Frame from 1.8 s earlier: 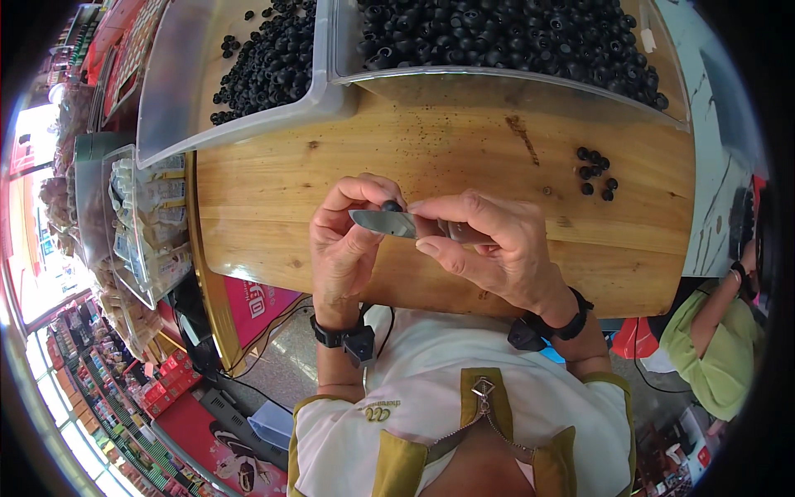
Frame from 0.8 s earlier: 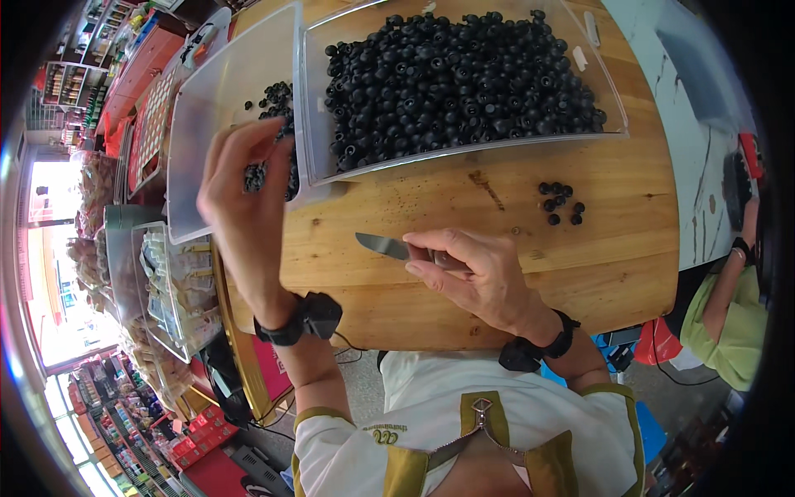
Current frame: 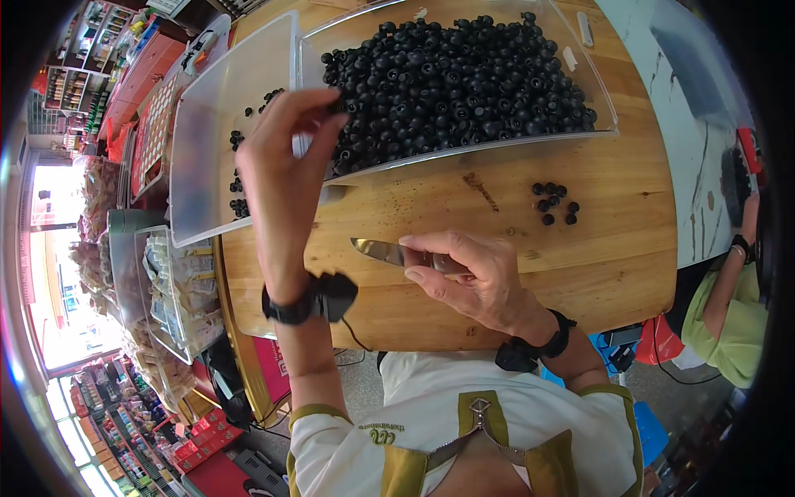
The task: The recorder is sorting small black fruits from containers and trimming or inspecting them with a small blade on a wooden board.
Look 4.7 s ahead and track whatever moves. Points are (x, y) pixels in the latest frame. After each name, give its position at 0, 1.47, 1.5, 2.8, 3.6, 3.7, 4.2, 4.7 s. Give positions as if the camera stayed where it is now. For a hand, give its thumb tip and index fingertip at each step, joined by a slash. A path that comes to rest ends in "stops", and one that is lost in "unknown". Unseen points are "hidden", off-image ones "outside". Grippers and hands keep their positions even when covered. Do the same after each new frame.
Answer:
small knife with brown handle: (409, 257) (414, 238) (415, 236) (293, 296) (331, 353) (351, 345) (380, 285) (375, 325)
small round black fruit: (338, 106) (341, 280) (339, 279) (294, 285) (326, 334) (329, 338) (207, 219) hidden
left hand: (334, 129)/(334, 109) (334, 295)/(333, 270) (333, 294)/(333, 268) (285, 304)/(293, 280) (319, 351)/(322, 321) (323, 358)/(326, 332) (218, 229)/(195, 221) (223, 195)/(227, 182)
right hand: (416, 272)/(411, 244) (417, 251)/(414, 234) (418, 249)/(416, 232) (304, 307)/(286, 284) (341, 362)/(326, 344) (361, 350)/(348, 334) (392, 292)/(378, 271) (376, 334)/(362, 319)

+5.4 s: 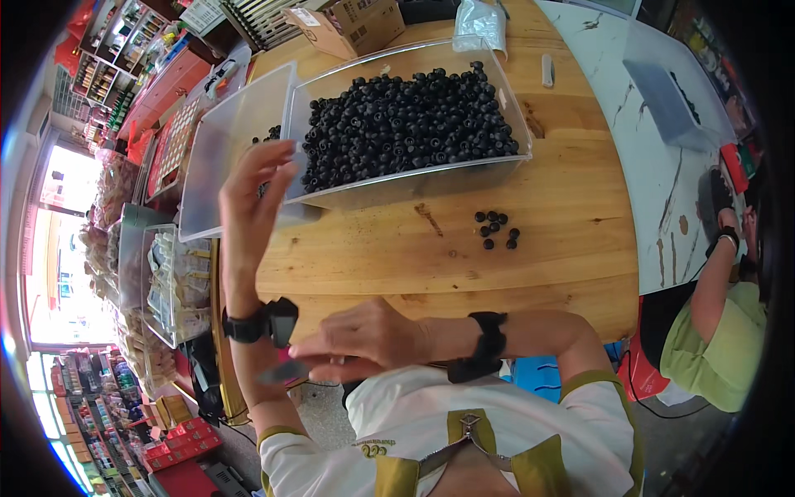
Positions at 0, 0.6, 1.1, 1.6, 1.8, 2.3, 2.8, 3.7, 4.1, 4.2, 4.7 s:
small knife with brown handle: (311, 364) (314, 417) (306, 372) (322, 280) (316, 288) (331, 286) (337, 287) (360, 248) (361, 247) (361, 249) (367, 237)
small round black fruit: hidden hidden (348, 168) (303, 260) (305, 273) (319, 273) (323, 276) (205, 227) (222, 212) (222, 208) hidden
left hand: (296, 169)/(293, 145) (383, 128)/(391, 108) (344, 181)/(341, 158) (295, 273)/(296, 255) (295, 281)/(300, 265) (309, 287)/(311, 272) (316, 293)/(314, 276) (202, 232)/(199, 221) (221, 218)/(219, 206) (222, 214)/(219, 203) (326, 146)/(328, 130)
right hand: (318, 374)/(300, 350) (323, 431)/(295, 400) (317, 386)/(292, 351) (330, 291)/(319, 266) (328, 299)/(314, 274) (338, 299)/(332, 277) (344, 299)/(335, 278) (364, 260)/(365, 245) (364, 259)/(364, 243) (364, 261)/(363, 243) (373, 255)/(372, 229)

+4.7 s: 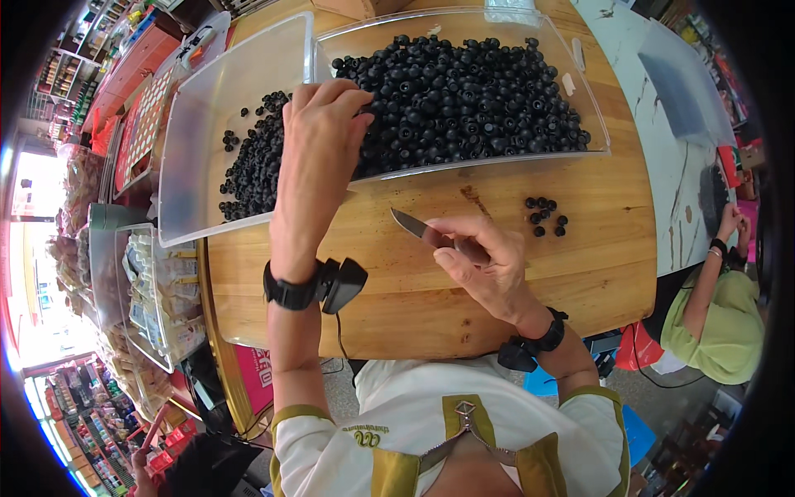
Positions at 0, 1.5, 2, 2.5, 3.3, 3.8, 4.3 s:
small knife with brown handle: (430, 235) (399, 286) (394, 294) (414, 241) (409, 249) (409, 255) (409, 256)
small round black fruit: hidden (372, 273) (370, 280) (359, 297) (308, 276) (203, 193) hidden
left hand: (367, 119)/(370, 98) (361, 286)/(365, 262) (352, 297)/(365, 267) (346, 299)/(355, 283) (297, 280)/(296, 265) (208, 200)/(205, 185) (402, 139)/(401, 119)
right hand: (438, 256)/(436, 224) (406, 297)/(401, 274) (404, 304)/(394, 282) (417, 263)/(412, 243) (419, 261)/(415, 242) (414, 269)/(411, 247) (414, 269)/(410, 245)

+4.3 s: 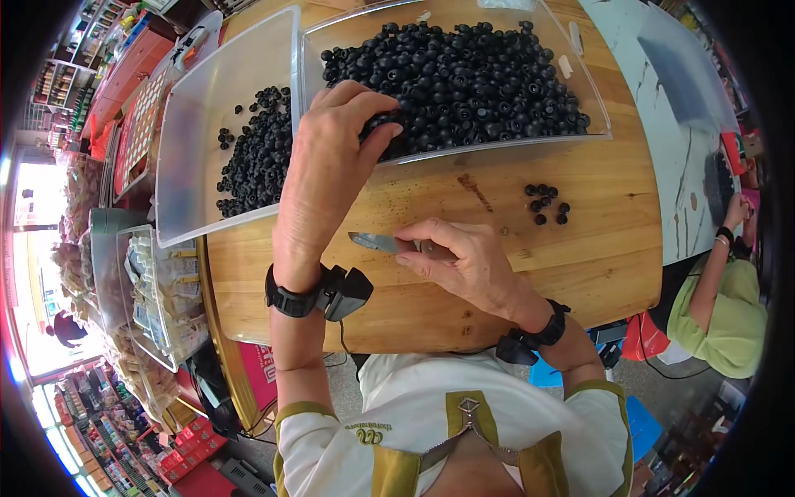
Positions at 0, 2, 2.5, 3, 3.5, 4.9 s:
small knife with brown handle: (404, 247) (389, 285) (399, 249) (400, 248) (400, 250) (396, 258)
small round black fruit: (396, 117) (361, 274) (358, 277) (348, 272) (326, 283) (247, 244)
left hand: (391, 126)/(389, 106) (352, 293)/(351, 267) (359, 289)/(343, 270) (341, 283)/(342, 255) (326, 293)/(316, 276) (255, 253)/(235, 243)
right hand: (409, 260)/(404, 236) (397, 297)/(385, 271) (407, 263)/(402, 242) (408, 262)/(401, 239) (408, 265)/(402, 241) (407, 272)/(398, 250)

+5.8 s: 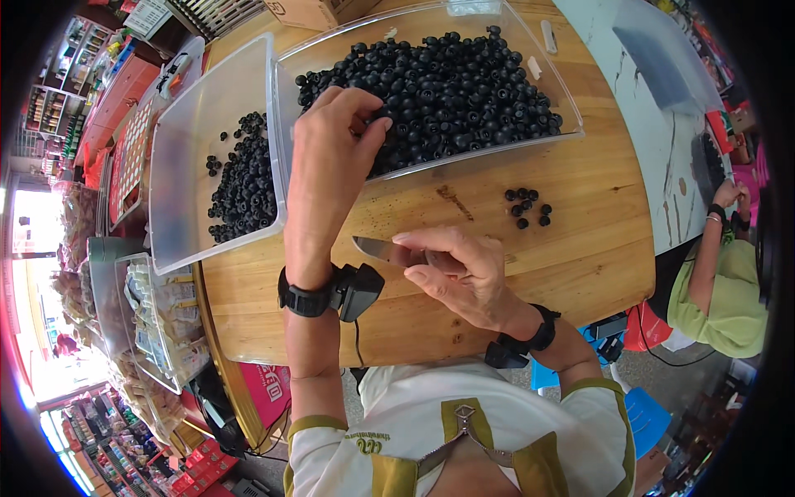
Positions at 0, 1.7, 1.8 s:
small knife with brown handle: (404, 256) (378, 283) (378, 283)
left hand: (383, 122)/(376, 102) (333, 289)/(342, 267) (333, 290)/(342, 268)
right hand: (409, 275)/(402, 238) (388, 292)/(377, 268) (389, 293)/(376, 269)

